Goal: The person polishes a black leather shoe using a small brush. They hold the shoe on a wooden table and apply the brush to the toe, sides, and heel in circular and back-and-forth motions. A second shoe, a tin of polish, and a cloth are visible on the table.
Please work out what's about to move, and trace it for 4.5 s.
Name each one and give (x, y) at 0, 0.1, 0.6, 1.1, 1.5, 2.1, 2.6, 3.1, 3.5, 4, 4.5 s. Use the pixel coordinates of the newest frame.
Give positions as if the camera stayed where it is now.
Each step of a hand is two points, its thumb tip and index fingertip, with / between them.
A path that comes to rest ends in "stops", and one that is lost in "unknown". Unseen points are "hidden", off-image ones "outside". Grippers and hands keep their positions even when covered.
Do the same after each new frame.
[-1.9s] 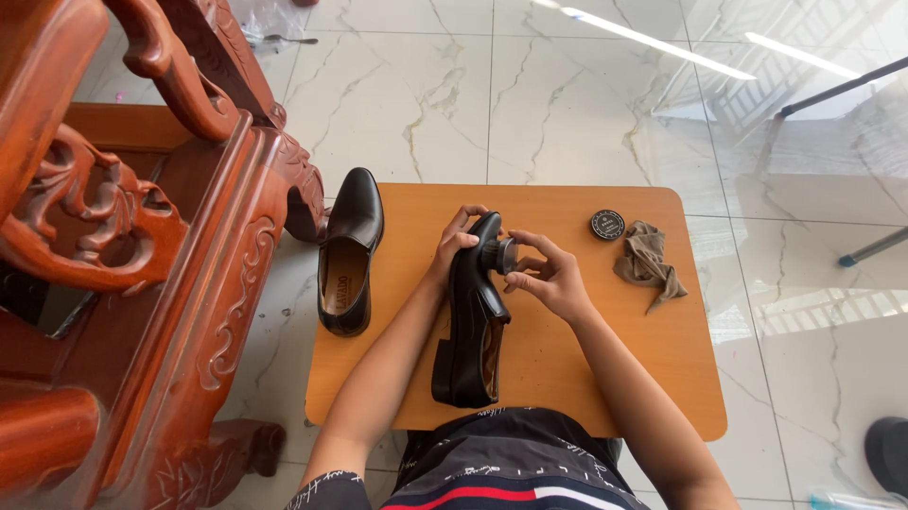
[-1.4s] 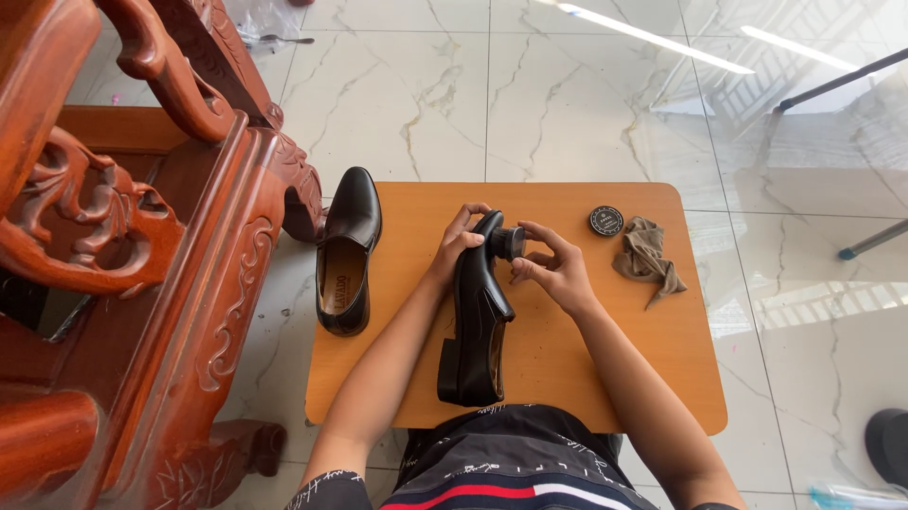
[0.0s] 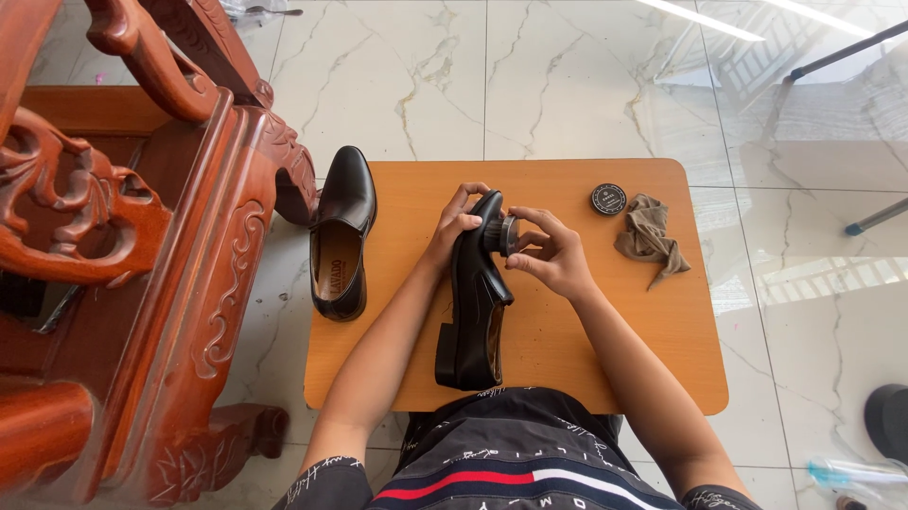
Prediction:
small black shoe brush: (501, 235) (505, 225) (500, 235) (508, 223) (503, 230) (506, 227) (511, 219) (505, 229) (509, 218) (504, 228) (510, 218)
right hand: (506, 258)/(515, 206) (511, 243)/(518, 205) (505, 257)/(514, 207) (513, 242)/(522, 202) (506, 253)/(517, 204) (509, 249)/(519, 202) (516, 235)/(524, 199) (506, 250)/(517, 202) (515, 234)/(522, 199) (507, 251)/(516, 201) (516, 233)/(522, 198)

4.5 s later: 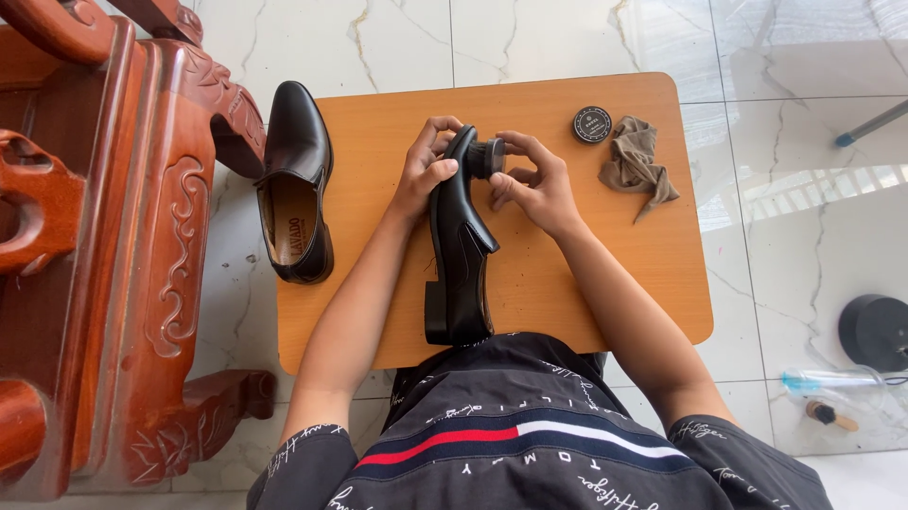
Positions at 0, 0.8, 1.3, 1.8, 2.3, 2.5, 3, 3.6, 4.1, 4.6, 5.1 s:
black leather loafer: (458, 239) (457, 237) (456, 239) (457, 238) (456, 237) (454, 236) (455, 235) (455, 236) (437, 236) (449, 235) (445, 234)
left hand: (455, 160)/(457, 127) (453, 157)/(457, 125) (452, 158)/(456, 126) (452, 158)/(456, 125) (451, 155)/(457, 123) (451, 158)/(457, 125) (452, 158)/(458, 123) (451, 158)/(458, 125) (453, 152)/(483, 125) (464, 178)/(486, 141) (464, 169)/(469, 134)
right hand: (494, 177)/(500, 135) (484, 190)/(492, 138) (485, 187)/(492, 136) (490, 174)/(496, 135) (481, 190)/(491, 136) (486, 178)/(495, 132) (487, 176)/(495, 131) (490, 171)/(496, 131) (501, 164)/(515, 122) (492, 173)/(516, 114) (477, 179)/(491, 141)

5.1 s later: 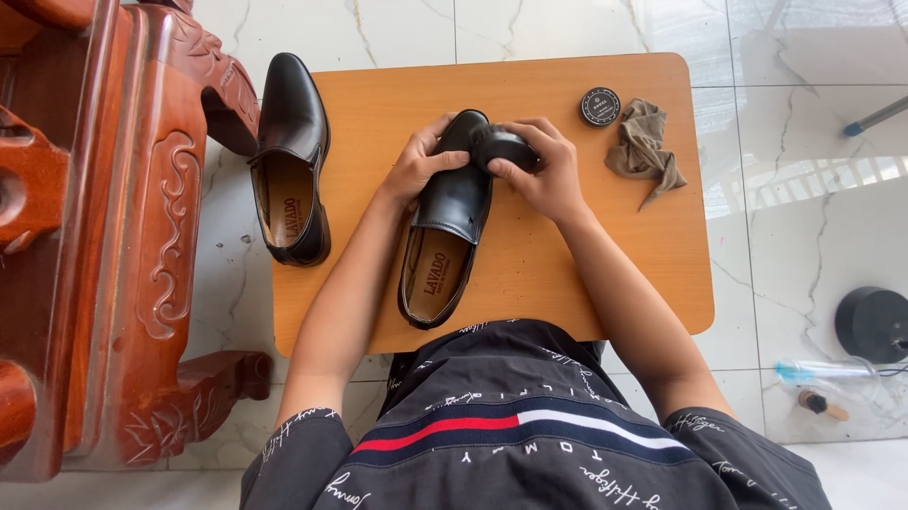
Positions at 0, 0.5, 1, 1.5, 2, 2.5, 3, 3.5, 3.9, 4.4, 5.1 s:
black leather loafer: (448, 221) (453, 217) (456, 217) (457, 230) (456, 230) (466, 228) stops
left hand: (470, 153)/(476, 116) (463, 146)/(469, 111) (468, 146)/(472, 109) (473, 145)/(475, 132) (469, 149)/(476, 130) (467, 147)/(472, 127) (471, 141)/(470, 123) stops
right hand: (484, 164)/(499, 124) (490, 155)/(510, 130) (484, 163)/(504, 102) (496, 153)/(509, 104) (486, 170)/(502, 116) (486, 173)/(499, 117) (494, 160)/(509, 110) (496, 158)/(508, 111) (497, 151)/(515, 105) (488, 165)/(503, 112) (497, 149)/(514, 108)

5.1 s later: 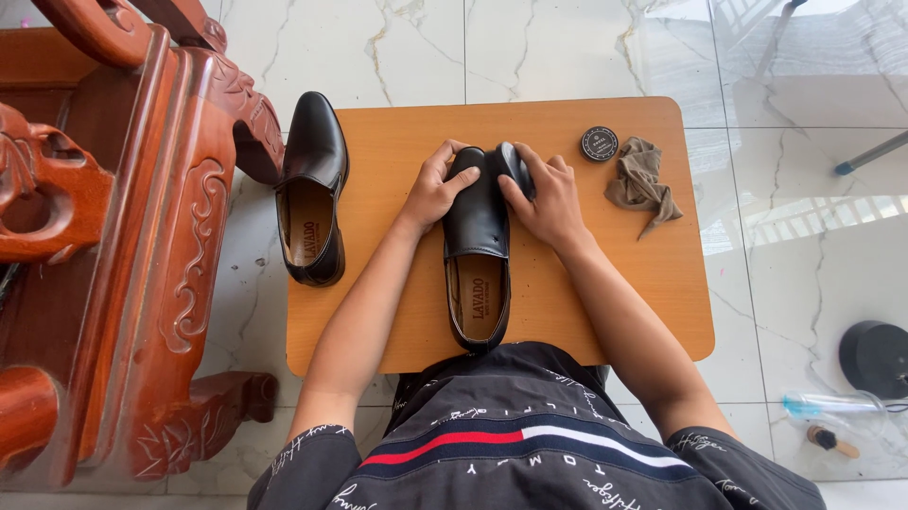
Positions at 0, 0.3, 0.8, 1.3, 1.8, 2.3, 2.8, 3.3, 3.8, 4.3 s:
small black shoe brush: (512, 170) (510, 171) (502, 190) (509, 173) (505, 188) (508, 168) (506, 188) (513, 178) (509, 187) (513, 175)
right hand: (501, 180)/(517, 143) (498, 181)/(515, 145) (491, 205)/(498, 164) (497, 186)/(512, 147) (490, 205)/(503, 161) (497, 183)/(517, 145) (493, 207)/(505, 162) (499, 194)/(517, 154) (492, 207)/(507, 162) (498, 192)/(518, 149)

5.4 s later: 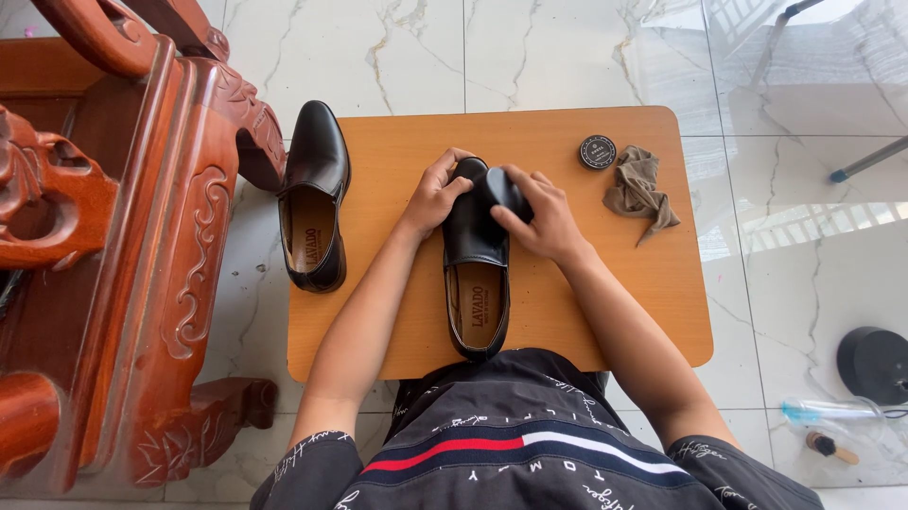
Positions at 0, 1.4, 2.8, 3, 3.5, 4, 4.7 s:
small black shoe brush: (504, 194) (507, 184) (507, 193) (510, 184) (502, 196) (509, 184) (523, 182)
left hand: (468, 181)/(476, 164) (489, 199)/(489, 179) (488, 194)/(485, 181) (487, 193)/(485, 181) (475, 179)/(478, 166) (468, 173)/(469, 158) (504, 262)/(504, 159)
right hand: (491, 211)/(502, 168) (497, 195)/(510, 156) (492, 208)/(504, 169) (499, 196)/(515, 163) (491, 215)/(500, 175) (500, 199)/(514, 164) (514, 185)/(524, 158)

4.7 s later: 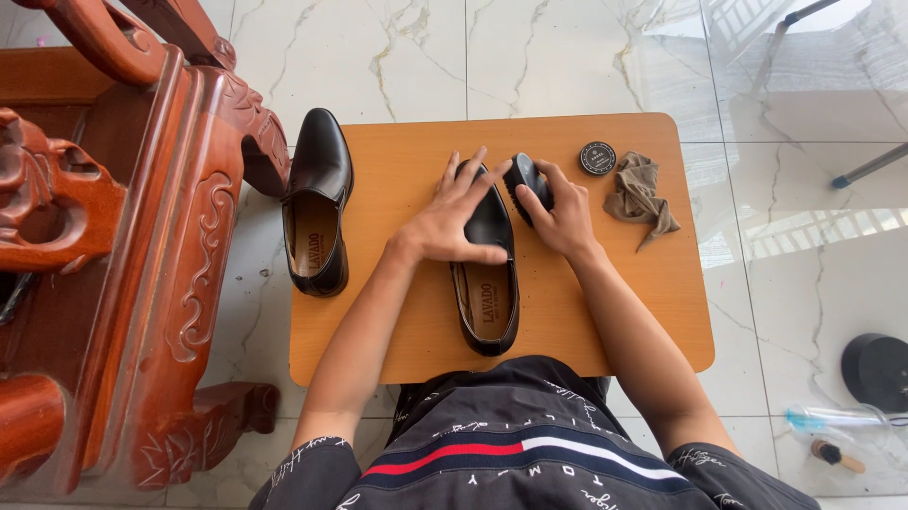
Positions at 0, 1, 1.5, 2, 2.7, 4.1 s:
black leather loafer: (484, 258) (473, 186) (472, 186) stops
small black shoe brush: (528, 186) (520, 185) (505, 209) (512, 189) (511, 194) (504, 209)
left hand: (508, 266)/(509, 163) (447, 184)/(454, 135) (448, 185)/(466, 135) stops
right hand: (518, 189)/(529, 162) (502, 199)/(518, 154) (497, 245)/(495, 179) (513, 211)/(513, 158) (518, 214)/(509, 167) (507, 233)/(496, 179)

